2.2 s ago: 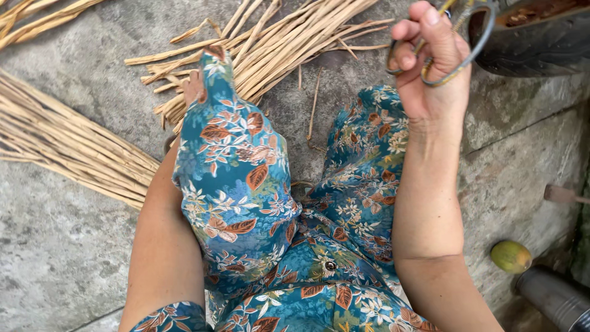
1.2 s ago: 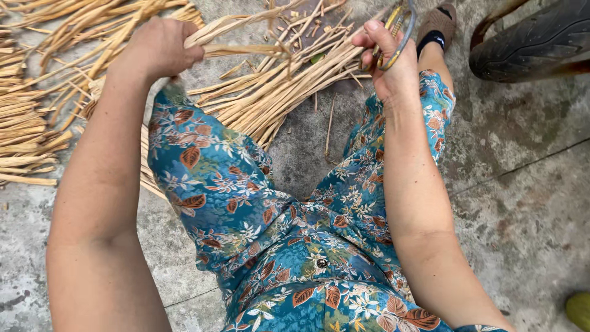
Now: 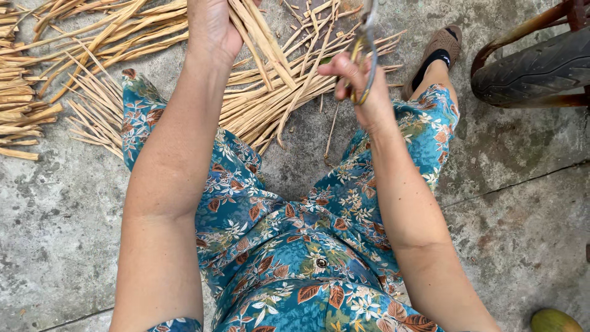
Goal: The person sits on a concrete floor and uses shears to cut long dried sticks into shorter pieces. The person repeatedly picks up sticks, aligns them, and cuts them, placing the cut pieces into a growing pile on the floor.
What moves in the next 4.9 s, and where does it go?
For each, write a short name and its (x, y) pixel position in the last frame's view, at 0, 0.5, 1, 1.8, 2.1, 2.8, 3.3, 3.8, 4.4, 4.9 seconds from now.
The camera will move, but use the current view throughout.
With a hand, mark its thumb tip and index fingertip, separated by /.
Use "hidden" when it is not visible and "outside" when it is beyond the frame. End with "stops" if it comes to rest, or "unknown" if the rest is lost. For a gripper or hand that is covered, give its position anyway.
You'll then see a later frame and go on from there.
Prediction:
metal shears with loop handles: (365, 44) (323, 54) (354, 48) (293, 109) (291, 112) (377, 36) (350, 47) stops
small bunch of dried sticks: hidden (283, 26) (270, 24) (244, 6) (222, 4) outside (241, 2) (247, 14) (245, 12) (251, 22)
right hand: (340, 59)/(337, 60) (300, 82)/(299, 69) (343, 56)/(319, 62) (281, 122)/(282, 119) (283, 133)/(289, 130) (345, 70)/(350, 68) (336, 70)/(343, 71) (334, 68)/(341, 73) stops

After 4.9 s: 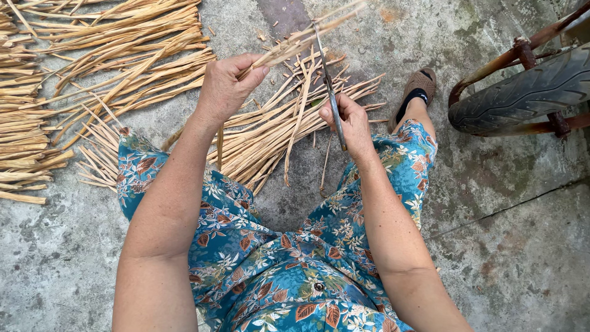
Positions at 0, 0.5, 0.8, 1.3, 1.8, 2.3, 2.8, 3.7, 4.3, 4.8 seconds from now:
metal shears with loop handles: (330, 89) (336, 87) (370, 79) (370, 73) (349, 81) (346, 82) (323, 80) (427, 82) (419, 81) (413, 87)
small bunch of dried sticks: (244, 72) (246, 75) (234, 67) (237, 76) (221, 66) (234, 73) (251, 69) (382, 89) (144, 184) hidden
left hand: (266, 70)/(268, 60) (268, 76)/(268, 68) (253, 68)/(255, 60) (255, 79)/(256, 70) (241, 67)/(244, 62) (254, 77)/(257, 77) (259, 38)/(271, 54) (354, 121)/(351, 112) (128, 153)/(117, 153) (194, 220)/(169, 227)
right hand: (319, 108)/(327, 114) (325, 105)/(329, 112) (352, 95)/(347, 98) (358, 89)/(351, 98) (339, 99)/(332, 103) (336, 96)/(336, 111) (303, 113)/(303, 102) (403, 68)/(395, 71) (410, 64)/(398, 76) (402, 73)/(392, 82)

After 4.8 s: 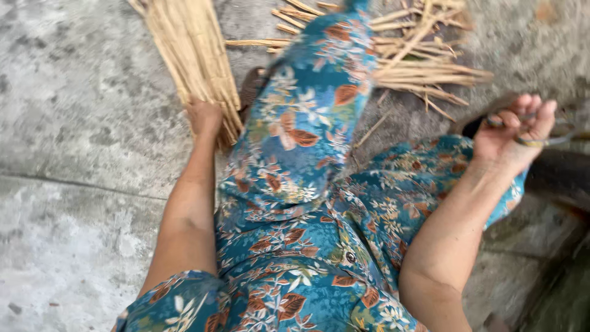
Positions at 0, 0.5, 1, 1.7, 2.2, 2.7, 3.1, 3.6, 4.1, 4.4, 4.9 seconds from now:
metal shears with loop handles: (553, 129) (568, 118) outside outside (565, 75) (584, 72) (584, 87) outside outside (561, 92) (514, 68)
small bunch of dried sticks: hidden hidden hidden outside outside outside outside outside (541, 6) outside outside
left hand: (215, 101)/(185, 92) (317, 69)/(316, 48) (344, 92)/(345, 79) (371, 17)/(367, 6) outside outside outside outside outside outside outside
right hand: (556, 109)/(537, 110) (560, 110)/(543, 107) (589, 98)/(565, 92) (578, 99)/(558, 96) (517, 89)/(512, 82) (516, 81)/(517, 76) (525, 85)/(527, 80) (532, 89)/(541, 86) (559, 96)/(563, 94) (530, 109)/(496, 100) (500, 89)/(460, 87)

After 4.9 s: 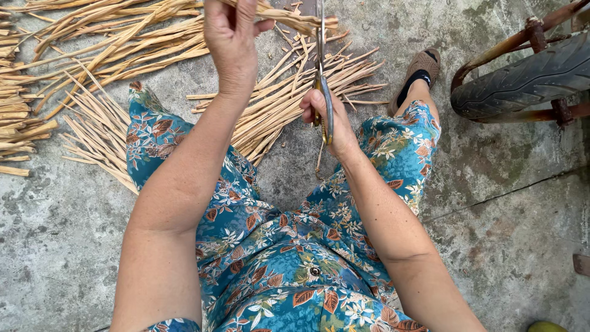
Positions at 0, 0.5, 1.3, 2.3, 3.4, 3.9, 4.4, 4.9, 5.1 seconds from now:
metal shears with loop handles: (320, 74) (330, 67) (338, 69) (311, 89) (364, 65) (386, 63) (376, 65) (366, 53) (326, 89)
small bunch of dried sticks: (263, 11) (271, 11) (266, 16) (266, 16) (268, 45) (263, 46) (270, 55) (295, 30) (318, 37)
left hand: outside outside (256, 0)/outside (276, 11)/(283, 23) (284, 53)/(271, 55) (281, 52)/(269, 55) (284, 60)/(275, 58) (306, 39)/(304, 49) (331, 41)/(335, 49)
right hand: (316, 94)/(305, 104) (320, 88)/(320, 109) (325, 83)/(327, 102) (297, 109)/(301, 111) (355, 82)/(347, 86) (372, 76)/(361, 91) (363, 77)/(359, 90) (337, 85)/(336, 75) (306, 104)/(309, 101)

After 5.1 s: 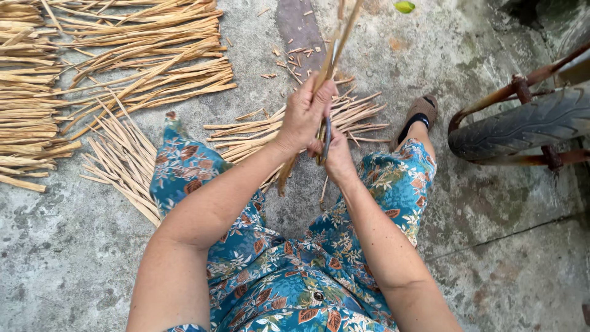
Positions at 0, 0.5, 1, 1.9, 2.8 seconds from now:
metal shears with loop handles: (326, 124) (406, 105) (406, 98) (392, 113) (371, 95)
small bunch of dried sticks: (321, 81) (399, 98) (191, 64) hidden hidden
left hand: (331, 85)/(335, 91) (353, 143)/(348, 117) (188, 22)/(182, 16) (193, 196)/(166, 191) (261, 147)/(258, 137)
right hand: (308, 137)/(311, 135) (383, 104)/(382, 105) (392, 101)/(382, 104) (386, 103)/(378, 106) (361, 95)/(350, 98)

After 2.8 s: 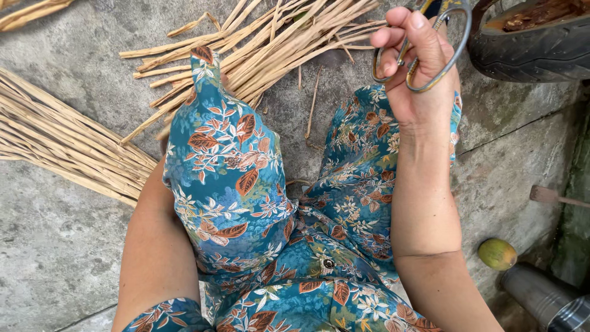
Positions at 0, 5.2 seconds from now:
metal shears with loop handles: (438, 18) (451, 19)
right hand: (422, 20)/(397, 20) (388, 51)/(395, 37)

